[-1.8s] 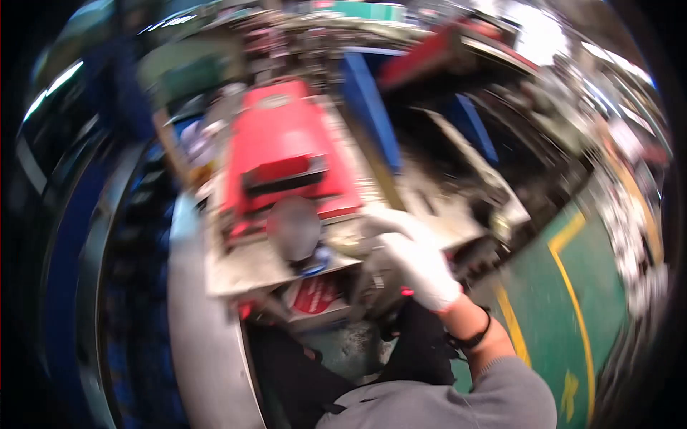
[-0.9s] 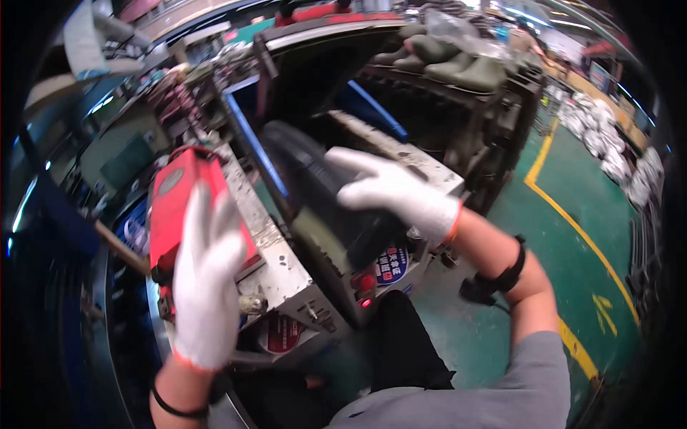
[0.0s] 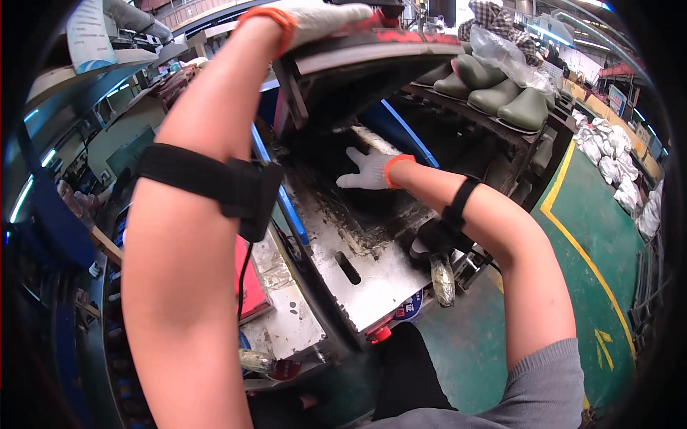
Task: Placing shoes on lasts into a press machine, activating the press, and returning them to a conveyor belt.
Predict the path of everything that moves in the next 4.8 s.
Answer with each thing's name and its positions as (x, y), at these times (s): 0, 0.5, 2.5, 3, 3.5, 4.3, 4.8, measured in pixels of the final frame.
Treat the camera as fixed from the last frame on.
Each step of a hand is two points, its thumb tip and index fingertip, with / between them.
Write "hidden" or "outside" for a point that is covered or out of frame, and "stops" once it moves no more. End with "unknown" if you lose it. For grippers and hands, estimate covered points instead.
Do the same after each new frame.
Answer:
red press lid with black handle: (360, 66) (360, 147) (344, 171) stops
cam latch with tape-wrapped lever: (250, 360) (250, 360) (250, 360) (215, 350) (216, 351) (212, 351) (209, 352)
left hand: (376, 12)/(344, 9) (398, 171)/(384, 161) (174, 293)/(172, 292) (209, 291)/(207, 302) (214, 293)/(197, 299) (211, 294)/(195, 298) (208, 294)/(194, 298)
right hand: (342, 184)/(352, 148) (418, 296)/(416, 263) (343, 428)/(330, 413) (231, 359)/(214, 329) stops

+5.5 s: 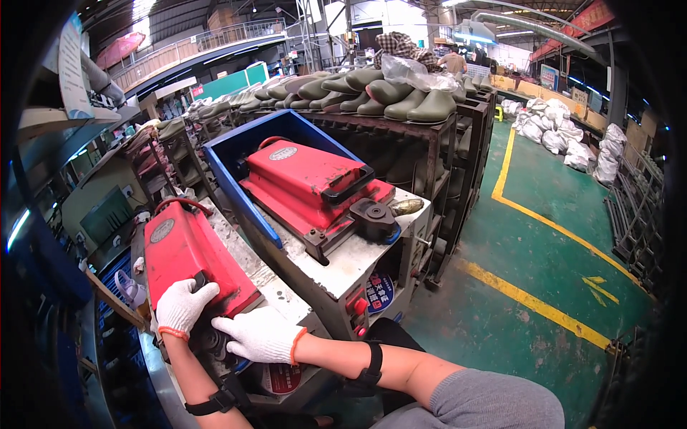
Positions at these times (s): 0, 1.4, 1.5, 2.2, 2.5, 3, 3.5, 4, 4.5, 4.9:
red press lid with black handle: (191, 261) (191, 261) (191, 261) (191, 261) (191, 261) (191, 261) (190, 261) (192, 258) (165, 188) (145, 209)
cam latch with tape-wrapped lever: (218, 342) (218, 342) (218, 341) (218, 341) (219, 341) (220, 343) (227, 348) (215, 357) stops
left hand: (212, 289)/(200, 300) (213, 289)/(200, 300) (213, 288)/(200, 299) (213, 288)/(200, 299) (212, 288)/(201, 299) (213, 289)/(200, 302) (219, 289)/(206, 290) (187, 271)/(174, 265) (131, 215)/(111, 179) (166, 349)/(169, 336)

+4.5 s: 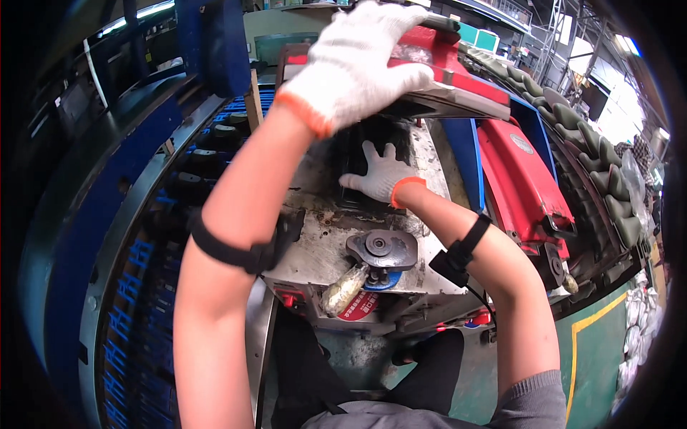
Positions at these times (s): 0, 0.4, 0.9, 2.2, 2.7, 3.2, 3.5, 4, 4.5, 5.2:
red press lid with black handle: (424, 73) (384, 70) (384, 70) (384, 70) (384, 70) (384, 70) (384, 70) (384, 70) (409, 74) (380, 147)
black shoe on green last: (374, 156) (388, 153) (204, 248) (145, 244) (151, 244) hidden hidden hidden hidden hidden
black shoe on green last: hidden hidden hidden (124, 399) (118, 391) (121, 392) (194, 306) (381, 164) (373, 161) hidden
left hand: (422, 68)/(417, 17) (305, 206)/(311, 194) (194, 256)/(199, 253) (165, 267)/(137, 252) (115, 375)/(118, 402) (138, 410)/(131, 399) (177, 361)/(196, 305) (335, 128)/(308, 64) (438, 26)/(425, 13) (424, 207)/(396, 210)
right hand: (350, 182)/(374, 141) (415, 125)/(399, 140) (373, 269)/(357, 204) (453, 241)/(448, 212) (458, 229)/(446, 209) (414, 247)/(397, 223) (302, 321)/(286, 246) (397, 145)/(399, 128) (349, 153)/(371, 140) (351, 305)/(331, 305)

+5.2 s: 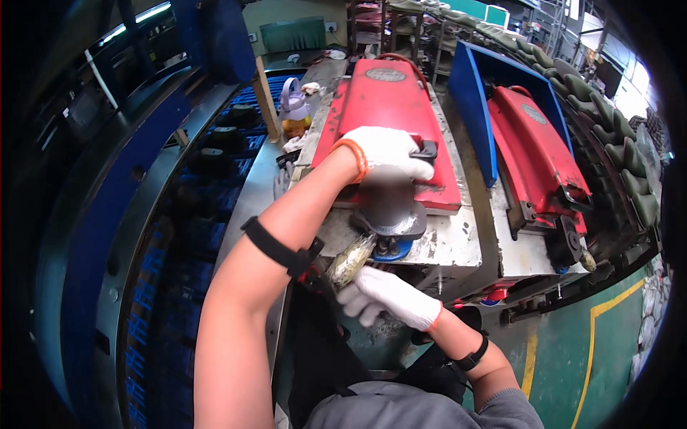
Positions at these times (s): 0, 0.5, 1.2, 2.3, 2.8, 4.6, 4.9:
red press lid with black handle: (386, 120) (397, 128) (484, 153) stops
cam latch with tape-wrapped lever: (372, 236) (415, 232) (450, 238) stops
left hand: (431, 177)/(405, 182) (429, 178)/(401, 176) (523, 150)/(517, 139) (486, 75)/(513, 81) (603, 96)/(597, 82) (567, 157)/(585, 147) (573, 177)/(594, 176)
right hand: (360, 277)/(342, 278) (461, 240)/(429, 242) (569, 221)/(567, 221) (568, 220)/(560, 225) (637, 240)/(634, 243) (455, 306)/(447, 307) (457, 302)/(444, 307)

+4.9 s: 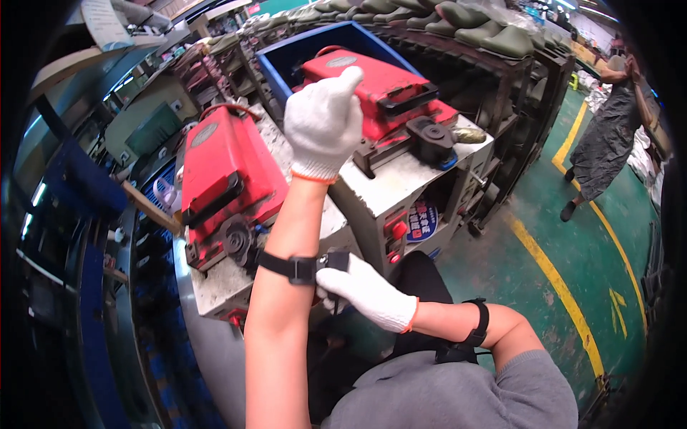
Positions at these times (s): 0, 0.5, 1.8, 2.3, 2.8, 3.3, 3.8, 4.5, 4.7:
red press lid with black handle: (381, 94) (374, 84) (341, 16) (324, 18) stops
cam latch with tape-wrapped lever: (445, 136) (444, 141) (436, 150) stops
black shoe on green last: hidden hidden (367, 107) (279, 178) (189, 366) hidden hidden hidden hidden
left hand: (350, 92)/(361, 74) (402, 112)/(398, 91) outside (241, 232)/(278, 199) (199, 395)/(198, 379) (163, 393)/(155, 393) (187, 244)/(175, 221) (234, 200)/(224, 213) (235, 206)/(226, 215)
right hand: (321, 273)/(321, 282) (456, 135)/(458, 128) (362, 104)/(367, 86) (318, 177)/(312, 148) (317, 191)/(308, 165) (301, 191)/(287, 182) (261, 255)/(257, 235) (334, 184)/(328, 175) (339, 186)/(336, 181)

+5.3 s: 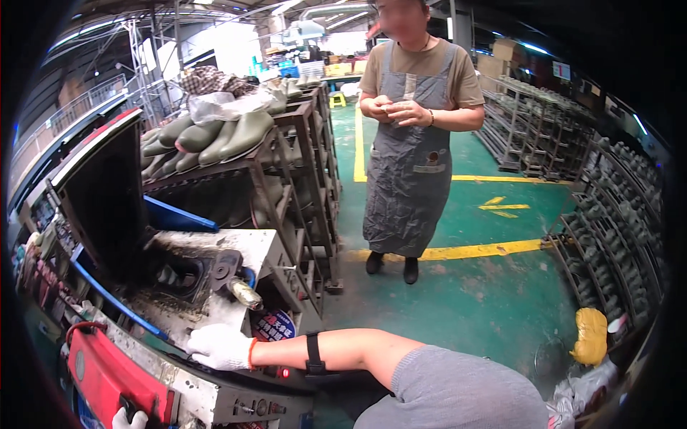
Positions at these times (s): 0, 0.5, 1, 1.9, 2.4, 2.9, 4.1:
right hand: (196, 357)/(197, 352) (195, 359)/(198, 351) (195, 358)/(197, 352) (195, 356)/(195, 350) (196, 355)/(198, 350) (196, 356)/(194, 349) outside/(174, 422)

